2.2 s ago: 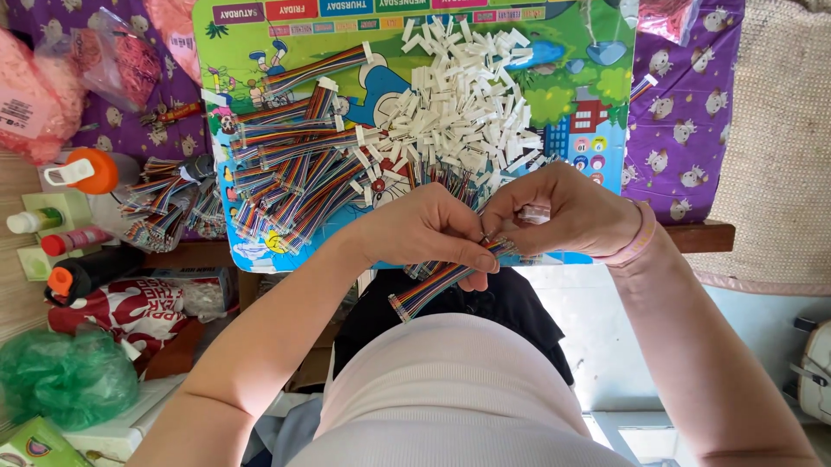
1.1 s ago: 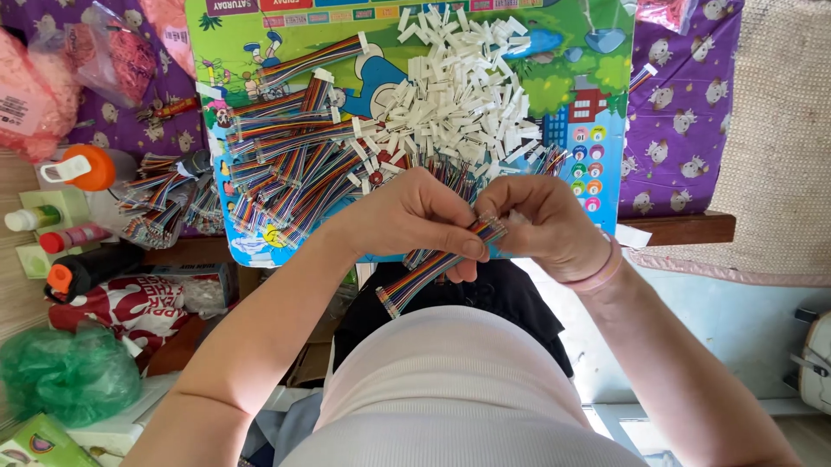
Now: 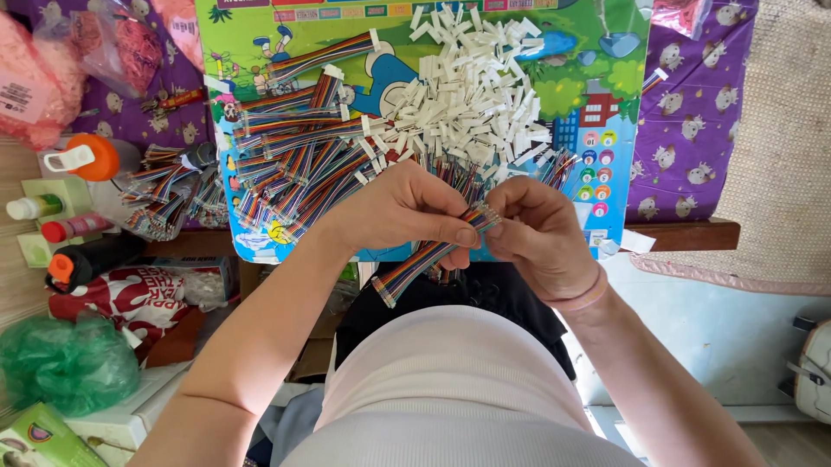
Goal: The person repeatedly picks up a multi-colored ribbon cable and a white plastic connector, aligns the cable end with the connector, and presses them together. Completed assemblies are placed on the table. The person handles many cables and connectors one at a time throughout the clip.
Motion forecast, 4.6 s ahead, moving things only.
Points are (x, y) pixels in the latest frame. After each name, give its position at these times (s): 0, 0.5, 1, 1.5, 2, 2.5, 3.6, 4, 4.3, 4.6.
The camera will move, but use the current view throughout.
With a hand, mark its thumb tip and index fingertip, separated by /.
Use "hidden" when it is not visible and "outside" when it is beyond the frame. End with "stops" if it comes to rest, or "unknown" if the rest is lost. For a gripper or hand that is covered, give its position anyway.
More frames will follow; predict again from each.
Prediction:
left hand: (474, 240)/(465, 255) (478, 232)/(476, 242) (481, 231)/(484, 239) (481, 221)/(483, 234) (477, 227)/(483, 232) (476, 226)/(478, 234) (478, 228)/(482, 232) (474, 228)/(479, 232) stops
right hand: (486, 226)/(493, 213) (501, 207)/(492, 205) (506, 202)/(501, 211) (507, 194)/(498, 199) (506, 196)/(497, 204) (507, 183)/(485, 201) (489, 187)/(475, 202) (492, 183)/(481, 211) (490, 186)/(483, 220) (491, 187)/(482, 219)

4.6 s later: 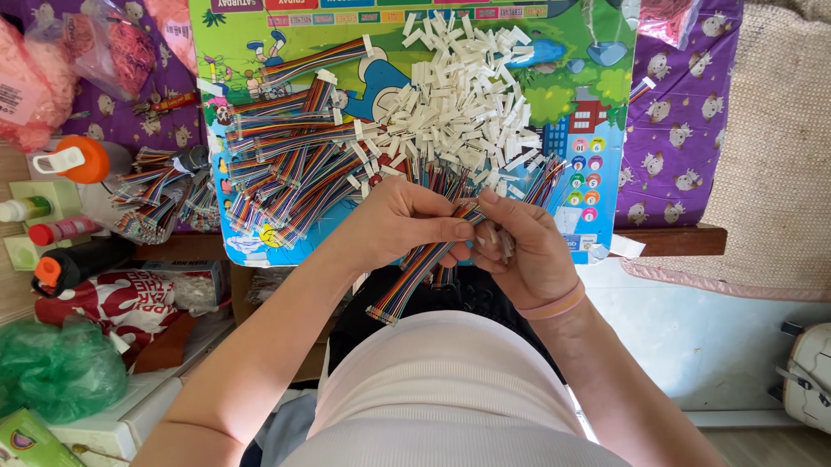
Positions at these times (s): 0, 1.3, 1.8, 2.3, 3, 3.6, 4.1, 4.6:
multi-colored ribbon cable: (423, 259) (411, 236) (416, 267) (417, 263) (402, 258) (406, 255) (407, 259) (407, 252)
left hand: (469, 235)/(470, 239) (458, 203)/(465, 215) (466, 252)/(472, 256) (468, 257)/(475, 258) (463, 255)/(465, 261) (464, 255)/(466, 262) (464, 255)/(463, 265) (467, 240)/(466, 260)
right hand: (486, 192)/(476, 224) (490, 234)/(474, 191) (480, 231)/(471, 210) (479, 246)/(467, 231) (493, 245)/(479, 235) (493, 246)/(479, 236) (485, 246)/(478, 241) (478, 235)/(474, 228)

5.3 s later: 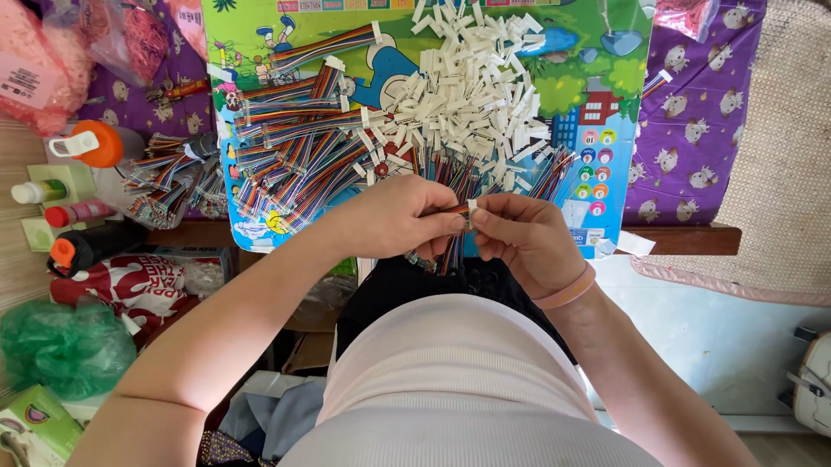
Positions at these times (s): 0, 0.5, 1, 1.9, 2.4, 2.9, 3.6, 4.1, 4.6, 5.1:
multi-colored ribbon cable: (400, 227) (377, 210) (314, 144) stops
white plastic connector: (471, 211) (441, 181) (379, 129) stops
multi-colored ribbon cable: hidden hidden (456, 216) (474, 157) (452, 220) (450, 241) (446, 246) (441, 241) (432, 239) (418, 243)
left hand: (457, 224)/(451, 248) (430, 193)/(425, 215) (435, 238)/(425, 245) (492, 218)/(500, 216) (486, 185)/(485, 199) (494, 210)/(496, 217) (486, 215)/(492, 216) (484, 213)/(484, 217) (482, 201)/(483, 209) (467, 216)/(474, 218)
right hand: (475, 217)/(471, 211) (476, 193)/(473, 190) (495, 208)/(490, 220) (476, 241)/(476, 257) (504, 177)/(494, 209) (500, 171)/(487, 178) (495, 172)/(490, 192) (510, 169)/(490, 194) (497, 164)/(483, 197) (502, 205)/(482, 173)

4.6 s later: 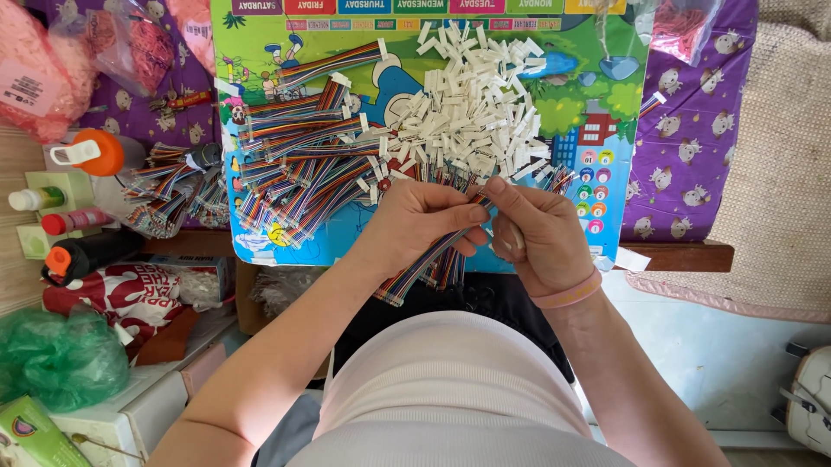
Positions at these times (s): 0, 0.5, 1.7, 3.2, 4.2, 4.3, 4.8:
multi-colored ribbon cable: (432, 252) (418, 254) (416, 262) (413, 256) stops
white plastic connector: hidden (496, 212) (490, 241) (488, 245) (482, 238) (480, 245) (473, 243)
left hand: (483, 215)/(483, 224) (467, 230)/(474, 232) (474, 259)/(475, 260) (469, 257)/(472, 263) (468, 249)/(468, 262) (466, 257)/(467, 267) (458, 250)/(458, 268)
right hand: (497, 180)/(483, 211) (501, 219)/(481, 187) (501, 247)/(486, 230) (502, 253)/(485, 235) (486, 244)/(481, 237) (481, 250)/(479, 244) (476, 249)/(475, 242)

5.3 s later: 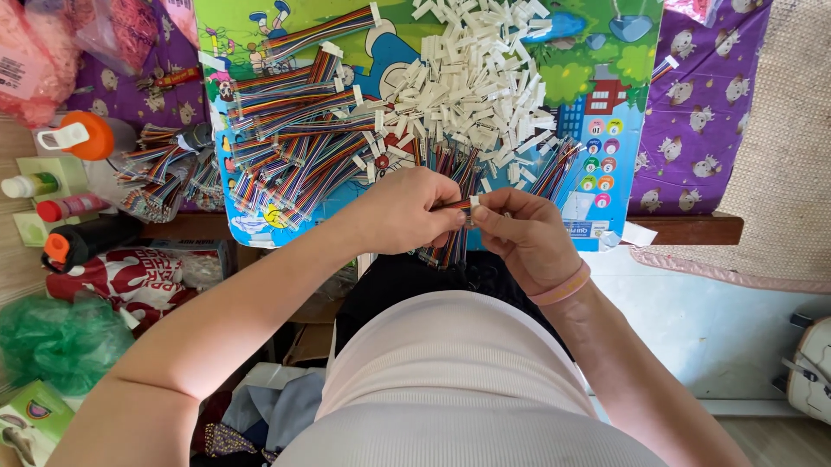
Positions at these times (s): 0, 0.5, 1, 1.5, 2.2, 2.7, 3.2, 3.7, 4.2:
multi-colored ribbon cable: (405, 221) (310, 143) (300, 130) stops
white plastic connector: (474, 206) (371, 118) (366, 107) stops
multi-colored ribbon cable: hidden hidden (454, 203) (510, 196) (495, 194) (483, 130) (466, 149) (469, 193) (444, 229)
left hand: (466, 215)/(451, 237) (393, 163)/(392, 156) (450, 220)/(433, 236) (473, 233)/(452, 229) (476, 241)/(470, 246) (490, 135)/(488, 152) (482, 143)/(498, 152) (491, 156)/(495, 167) (488, 200)/(497, 201)
right hand: (471, 213)/(469, 207) (474, 222)/(476, 231) (442, 225)/(439, 252) (534, 192)/(522, 199) (501, 210)/(511, 210) (498, 218)/(497, 238) (483, 231)/(488, 252) (497, 203)/(489, 234) (501, 162)/(490, 181)

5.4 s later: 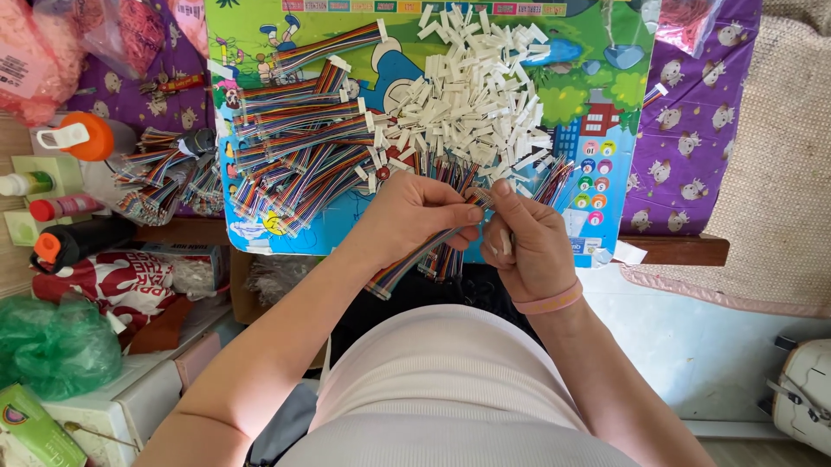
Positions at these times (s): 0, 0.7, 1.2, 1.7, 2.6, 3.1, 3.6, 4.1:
multi-colored ribbon cable: (426, 248) (421, 258) (419, 253) (408, 251) stops
white plastic connector: (504, 241) (488, 227) (488, 234) (483, 240) (482, 246) (482, 247) (479, 244) (475, 240)
left hand: (479, 215)/(476, 223) (472, 247)/(478, 248) (476, 248)/(480, 251) (464, 253)/(466, 258) stops
right hand: (502, 184)/(488, 226) (487, 231)/(477, 214) (484, 245)/(475, 226) (497, 243)/(482, 231) (494, 249)/(480, 235) (494, 252)/(481, 238) (490, 249)/(480, 237) (478, 249)/(476, 237)

